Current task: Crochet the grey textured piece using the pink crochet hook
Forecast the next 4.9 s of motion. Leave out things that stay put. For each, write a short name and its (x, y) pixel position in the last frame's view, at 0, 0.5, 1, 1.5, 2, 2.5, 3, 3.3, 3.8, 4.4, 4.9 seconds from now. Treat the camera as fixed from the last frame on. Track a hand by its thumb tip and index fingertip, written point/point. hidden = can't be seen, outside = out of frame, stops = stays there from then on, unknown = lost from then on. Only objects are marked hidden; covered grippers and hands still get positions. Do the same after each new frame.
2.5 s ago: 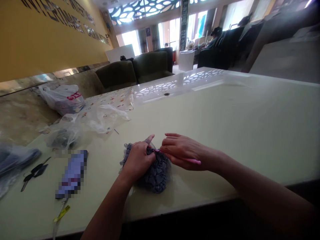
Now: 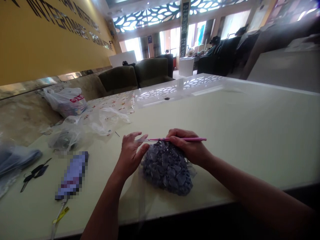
grey textured crochet piece: (166, 167) (163, 175) (160, 180) (153, 178) (162, 182) (168, 168) (158, 186) (155, 183) (155, 172) (159, 173) (158, 178)
pink crochet hook: (178, 139) (173, 154) (174, 159) (182, 145) (173, 153) (180, 142) (181, 150) (181, 151) (179, 156) (166, 158) (176, 155)
left hand: (149, 144)/(149, 136) (160, 150)/(147, 129) (156, 153)/(155, 132) (148, 155)/(154, 137) (165, 159)/(167, 146) (154, 147)/(159, 137) (151, 156)/(153, 133) (149, 155)/(151, 133) (150, 150)/(149, 132) (157, 150)/(151, 135) (149, 153)/(147, 131)
right hand: (167, 137)/(168, 144) (160, 152)/(161, 154) (163, 155)/(162, 157) (171, 146)/(171, 151) (162, 152)/(157, 149) (169, 139)/(166, 145) (170, 151)/(164, 157) (169, 152)/(161, 158) (167, 154)/(161, 158) (160, 152)/(163, 157) (165, 156)/(165, 158)

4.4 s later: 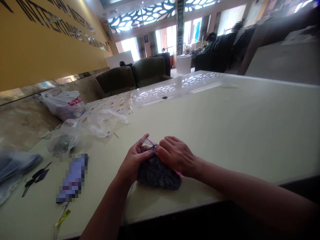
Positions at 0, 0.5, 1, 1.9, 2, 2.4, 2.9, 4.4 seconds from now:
grey textured crochet piece: (158, 173) (157, 177) (157, 168) (164, 176) (163, 176) (158, 179) (154, 177) (166, 177)
pink crochet hook: (164, 157) (174, 154) (177, 141) (167, 151) (168, 152) (167, 161) (175, 147) (172, 148)
left hand: (155, 150)/(149, 134) (147, 153)/(145, 131) (151, 153)/(149, 136) (157, 150)/(149, 132) (158, 150)/(148, 132) (153, 153)/(155, 136) (145, 152)/(150, 136) (161, 157)/(161, 140)
right hand: (158, 152)/(161, 157) (163, 155)/(163, 158) (166, 142)/(167, 147) (158, 152)/(157, 153) (156, 152)/(157, 153) (158, 157)/(159, 159) (165, 149)/(166, 153) (162, 147)/(156, 148)

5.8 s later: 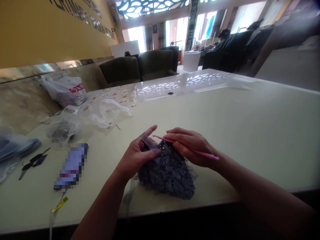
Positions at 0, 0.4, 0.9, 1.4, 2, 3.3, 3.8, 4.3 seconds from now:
grey textured crochet piece: (166, 171) (163, 174) (160, 178) (162, 173) (162, 174) (161, 173) (173, 168) (173, 166)
pink crochet hook: (186, 147) (185, 150) (185, 156) (182, 157) (170, 160) (187, 143) (183, 137) (182, 136)
left hand: (161, 150)/(155, 127) (148, 134)/(155, 128) (159, 158)/(162, 156) (157, 152)/(160, 136) (164, 152)/(164, 135) (158, 152)/(159, 151) (155, 142)/(162, 138) (149, 137)/(143, 123)
right hand: (174, 143)/(162, 141) (172, 146)/(161, 142) (171, 158)/(164, 161) (169, 155)/(167, 159) (163, 156)/(162, 157) (174, 146)/(171, 152) (170, 137)/(169, 143) (171, 134)/(171, 142)

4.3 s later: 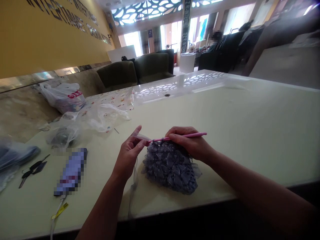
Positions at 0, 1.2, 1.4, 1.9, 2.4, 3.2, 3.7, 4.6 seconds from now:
grey textured crochet piece: (170, 167) (167, 169) (164, 169) (167, 171) (170, 172) (166, 168) (164, 172) (167, 172)
pink crochet hook: (178, 137) (180, 142) (179, 141) (179, 141) (181, 140) (181, 145) (178, 151) (178, 148)
left hand: (146, 140)/(141, 126) (144, 137)/(133, 125) (141, 137)/(130, 125) (152, 143)/(144, 124) (153, 146)/(151, 128) (146, 143)/(137, 123) (125, 131)/(142, 126) (144, 137)/(145, 128)
right hand: (168, 136)/(168, 143) (172, 139)/(164, 147) (172, 138)/(165, 147) (165, 141)/(164, 148) (167, 144)/(164, 147) (166, 143)/(163, 145) (164, 150)/(160, 149) (164, 147)/(160, 147)

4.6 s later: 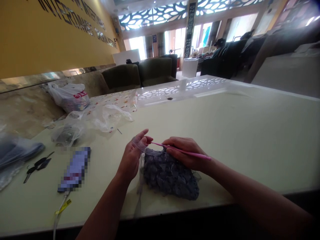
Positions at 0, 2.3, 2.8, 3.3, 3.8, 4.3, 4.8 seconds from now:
grey textured crochet piece: (170, 173) hidden (229, 128) (221, 143) (177, 153) stops
pink crochet hook: (181, 150) hidden (279, 103) (252, 127) (192, 134) (188, 134) (189, 135)

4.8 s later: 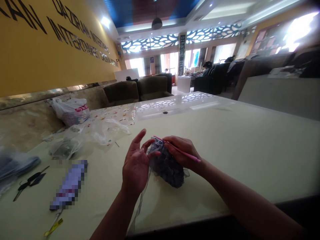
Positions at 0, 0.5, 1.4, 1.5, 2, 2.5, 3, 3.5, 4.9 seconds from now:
grey textured crochet piece: (166, 164) (168, 167) (165, 178) (165, 180) (165, 182) stops
pink crochet hook: (178, 149) (178, 148) (176, 156) (175, 156) (174, 158) (175, 156) (174, 154) (174, 154) (177, 155)
left hand: (141, 147)/(144, 131) (153, 149)/(156, 149) (149, 144)/(159, 152) (146, 144)/(155, 145) (157, 153)/(163, 151) (145, 145)/(156, 149) (144, 144)/(156, 145) (153, 153)/(161, 152) (145, 149)/(150, 142)
right hand: (166, 144)/(161, 144) (167, 145)/(163, 146) (163, 154)/(158, 153) (163, 155)/(158, 155) (162, 157)/(155, 153) (162, 154)/(158, 153) (163, 153)/(159, 153) (162, 154)/(157, 153) (164, 154)/(160, 155)

